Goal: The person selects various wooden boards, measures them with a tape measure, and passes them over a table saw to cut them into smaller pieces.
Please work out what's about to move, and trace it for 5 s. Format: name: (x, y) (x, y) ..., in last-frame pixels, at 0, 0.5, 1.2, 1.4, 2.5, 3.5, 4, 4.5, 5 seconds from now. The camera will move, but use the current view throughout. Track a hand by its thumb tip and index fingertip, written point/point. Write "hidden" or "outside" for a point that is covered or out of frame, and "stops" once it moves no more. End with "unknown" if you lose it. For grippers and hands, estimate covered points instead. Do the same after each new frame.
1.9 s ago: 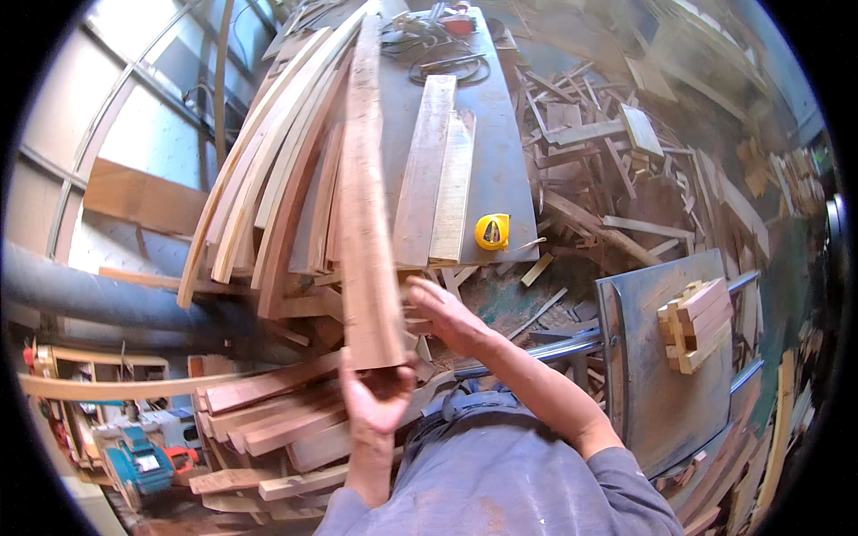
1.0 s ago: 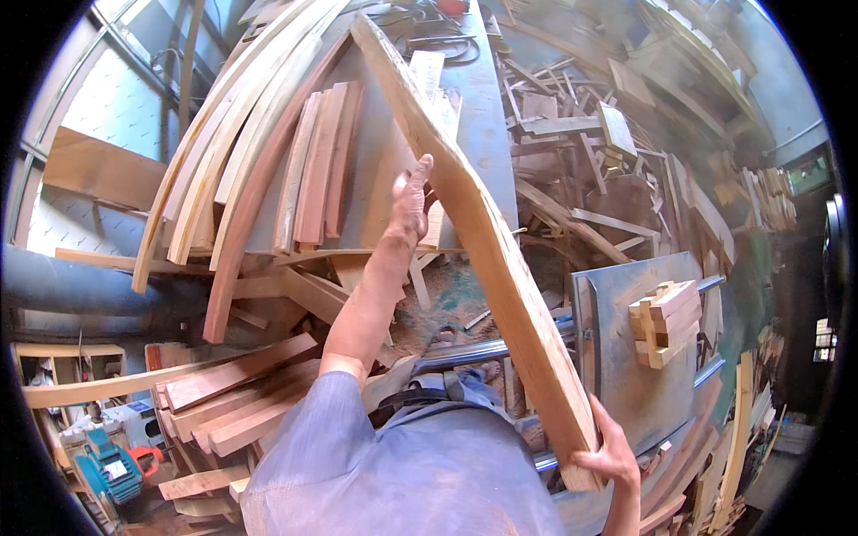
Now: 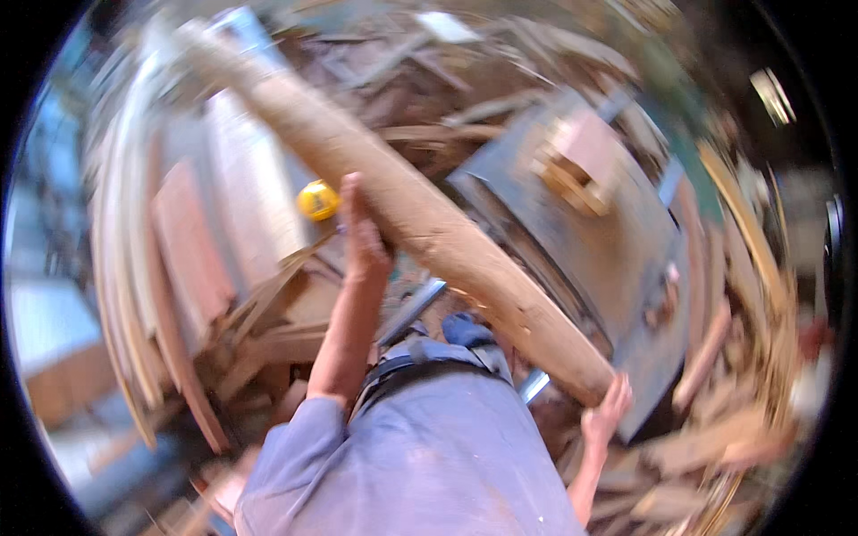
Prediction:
long rough wooden beam: (409, 214) (533, 281) (582, 278) (575, 266) (544, 264) (503, 193) stops
stack of short wooden blocks: (579, 161) (579, 161) (579, 161) (579, 161) (579, 161) (568, 170) (509, 121) (308, 127) (270, 146)
left hand: (347, 181)/(368, 171) (490, 211)/(485, 210) (534, 223)/(520, 235) (546, 246)/(532, 236) (525, 269)/(543, 240) (547, 144)/(537, 158) (465, 105)/(460, 119) (268, 154)/(287, 153) (234, 181)/(253, 177)
right hand: (600, 410)/(622, 373) (607, 435)/(621, 408) (648, 389)/(653, 368) (646, 387)/(652, 365) (599, 310)/(603, 300) (598, 191)/(585, 191) (557, 139)/(541, 143) (358, 107)/(353, 118) (313, 129)/(314, 137)

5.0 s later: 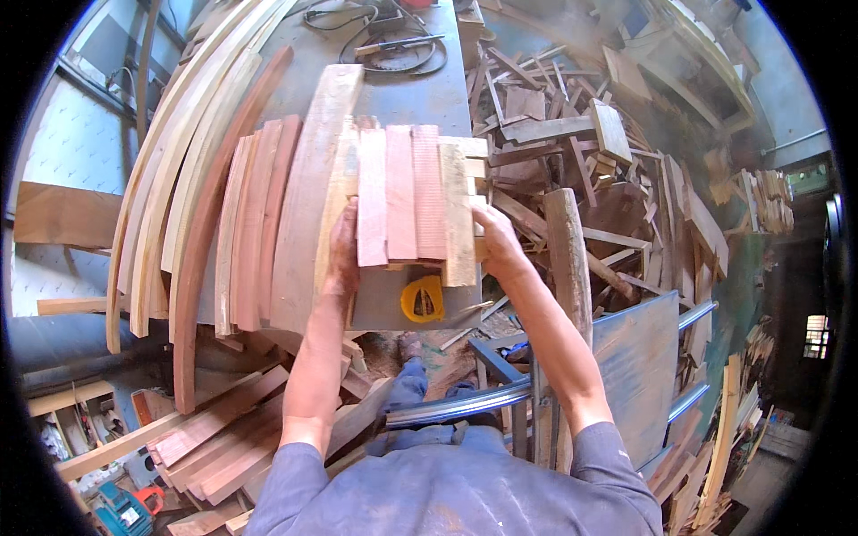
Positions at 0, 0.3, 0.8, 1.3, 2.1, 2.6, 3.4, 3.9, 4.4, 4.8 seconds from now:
long rough wooden beam: (574, 295) (574, 295) (574, 295) (574, 295) (552, 443) (556, 445) (560, 462) (568, 479) (575, 471) (580, 471)
stack of short wooden blocks: (418, 198) (394, 186) (412, 195) stops
blue metal sliding saw table: (630, 375) (630, 375) (630, 375) (630, 375) (613, 398) (609, 397) (613, 399) (619, 416) (627, 413) (632, 415)
left hand: (354, 202)/(374, 199) (335, 193)/(355, 188) (323, 199)/(344, 192) (437, 390)/(432, 367) (551, 422)/(582, 409) (549, 424)/(581, 414) (542, 452)/(576, 449) (541, 449)/(569, 447) (552, 447)/(581, 444) (558, 448)/(586, 444)
right hand: (470, 204)/(461, 205) (450, 184)/(440, 185) (500, 207)/(490, 206) (506, 462)/(502, 454) (501, 502)/(505, 499) (510, 487)/(515, 484) (525, 535)/outside outside outside outside

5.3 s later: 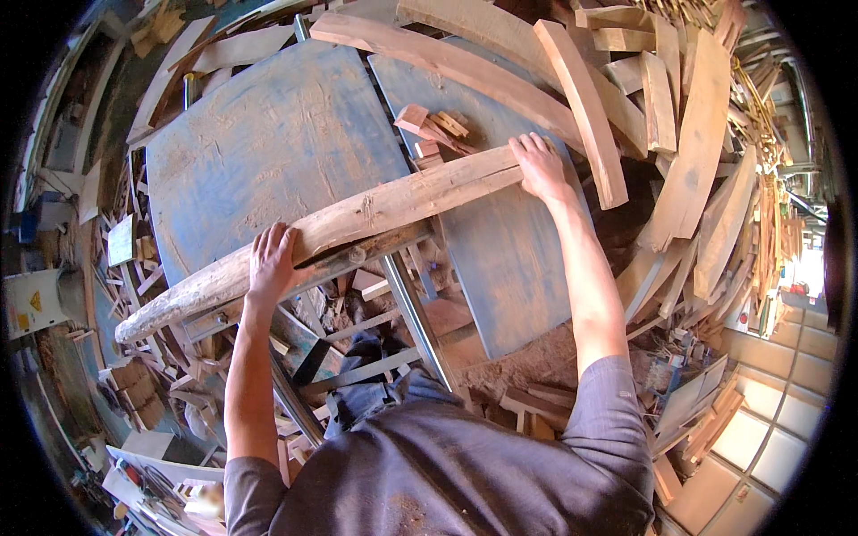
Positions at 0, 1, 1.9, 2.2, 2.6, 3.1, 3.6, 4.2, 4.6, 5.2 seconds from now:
long rough wooden beam: (330, 228) (332, 237) (354, 260) (351, 254) (342, 243) (346, 281) (347, 275) (338, 251) (338, 252) (331, 251)
blue metal sliding saw table: (275, 158) (279, 155) (301, 191) (292, 189) (292, 189) (305, 199) (302, 193) (296, 179) stops
left hand: (309, 267)/(295, 230) (315, 278)/(302, 242) (311, 295)/(302, 263) (301, 277)/(299, 250) (290, 278)/(286, 241) (304, 310)/(296, 279) (310, 312)/(298, 276) (301, 291)/(290, 257) stops
right hand: (531, 165)/(516, 143) (536, 190)/(519, 157) (517, 203)/(520, 191) (494, 207)/(497, 184) (510, 202)/(492, 180) (515, 235)/(501, 216) (515, 229)/(498, 211) (502, 203)/(489, 183) stops

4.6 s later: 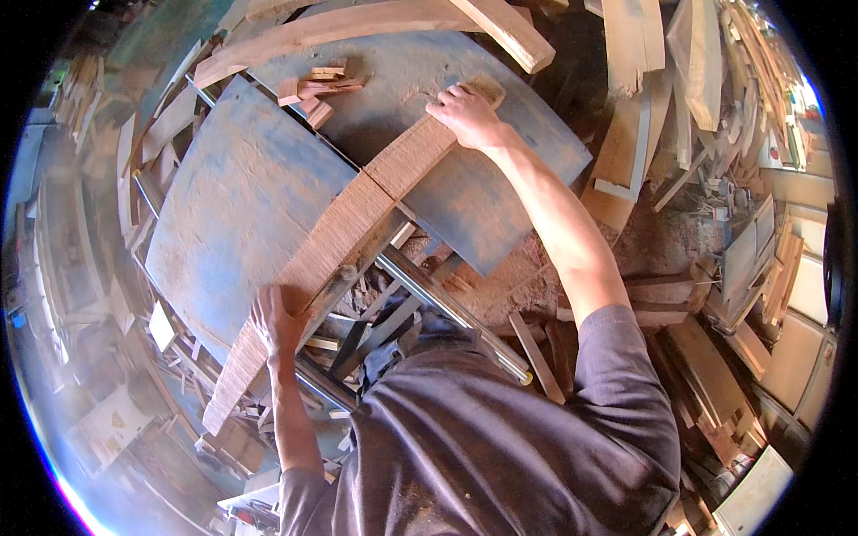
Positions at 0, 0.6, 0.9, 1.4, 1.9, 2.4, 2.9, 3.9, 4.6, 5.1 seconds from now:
long rough wooden beam: (319, 255) (312, 257) (307, 254) (278, 269) (283, 271) (303, 299) (253, 353) stops
short split wooden offcut: hidden hidden hidden (423, 133) (540, 128) (485, 178) (308, 263) (251, 401) (276, 436) (137, 482)
blue metal sliding saw table: (248, 208) (246, 203) (240, 200) (229, 210) (225, 203) (246, 217) (238, 229) stops
left hand: (310, 312)/(281, 287) (307, 307)/(277, 286) (302, 305)/(273, 283) (295, 305)/(264, 278) (290, 307)/(257, 281) (319, 327)/(287, 302) (382, 310)/(323, 255) (259, 395)/(265, 365) (275, 404)/(282, 366) (208, 486)/(202, 488)
right hand: (459, 120)/(436, 109) (455, 122)/(432, 110) (446, 115)/(428, 105) (461, 107)/(436, 95) (549, 193)/(570, 135) (504, 213)/(532, 165) (394, 294)/(404, 237) (328, 390)/(326, 368) (361, 436)/(322, 375) (182, 415)/(179, 407)

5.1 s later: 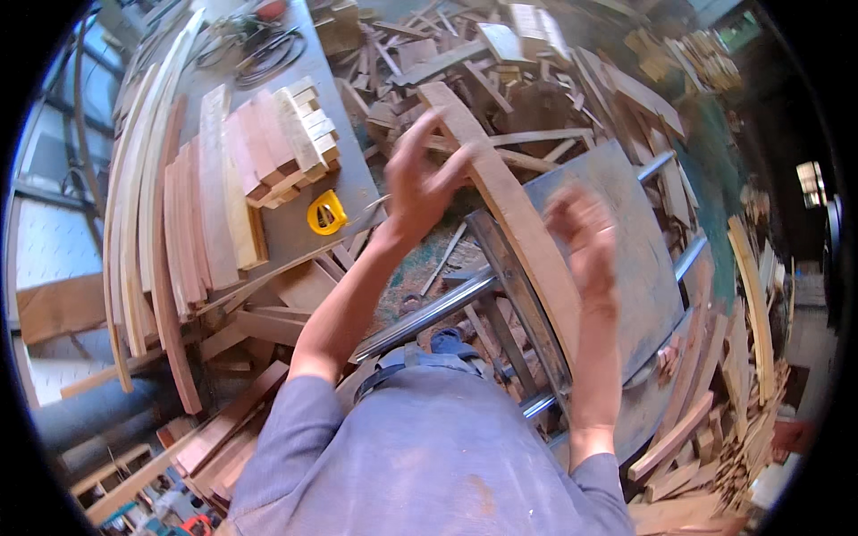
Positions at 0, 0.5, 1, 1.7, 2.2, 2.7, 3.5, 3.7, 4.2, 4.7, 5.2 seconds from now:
long rough wooden beam: (520, 221) (520, 221) (520, 221) (526, 293) (520, 302) (580, 312) (587, 261) (570, 272) (566, 271) (574, 278) (577, 293)
left hand: (471, 153)/(448, 117) (366, 231)/(353, 214) (471, 245)/(467, 229) (442, 111)/(414, 117) (433, 117)/(423, 124) (439, 114)/(438, 125) (534, 170)/(539, 183) (524, 195)/(534, 207) (513, 201)/(527, 207) (511, 203)/(522, 202) (517, 241)/(511, 233)
right hand: (578, 212)/(572, 197) (507, 342)/(511, 331) (585, 404)/(589, 405) (600, 405)/(584, 415) (599, 409)/(587, 412) (666, 423)/(667, 412) (652, 376)/(707, 341) (634, 377)/(696, 341) (630, 378)/(680, 339) (637, 376)/(677, 344) (649, 425)/(630, 387)

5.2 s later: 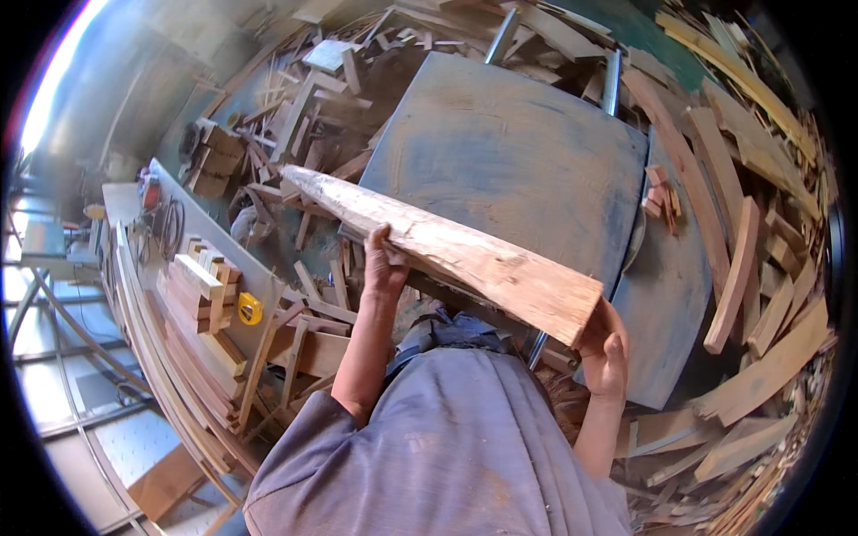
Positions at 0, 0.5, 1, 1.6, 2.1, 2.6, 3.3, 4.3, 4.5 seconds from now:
long rough wooden beam: (432, 244) (408, 232) (387, 185) (537, 133) (567, 308) (573, 285) (575, 288) (509, 264) (509, 264)
left hand: (387, 227)/(390, 220) (405, 228)/(412, 229) (377, 179)/(388, 170) (466, 246)/(477, 156) (503, 296)/(525, 269) (538, 288)/(563, 261) (525, 288)/(540, 252) (284, 292)/(266, 287) (271, 296)/(256, 290)
right hand: (617, 340)/(591, 293) (597, 323)/(596, 307) (559, 344)/(574, 306) (720, 350)/(723, 303) (643, 382)/(636, 369) (679, 368)/(667, 350) (660, 342)/(647, 351) (516, 355)/(518, 349) (480, 331)/(486, 319)

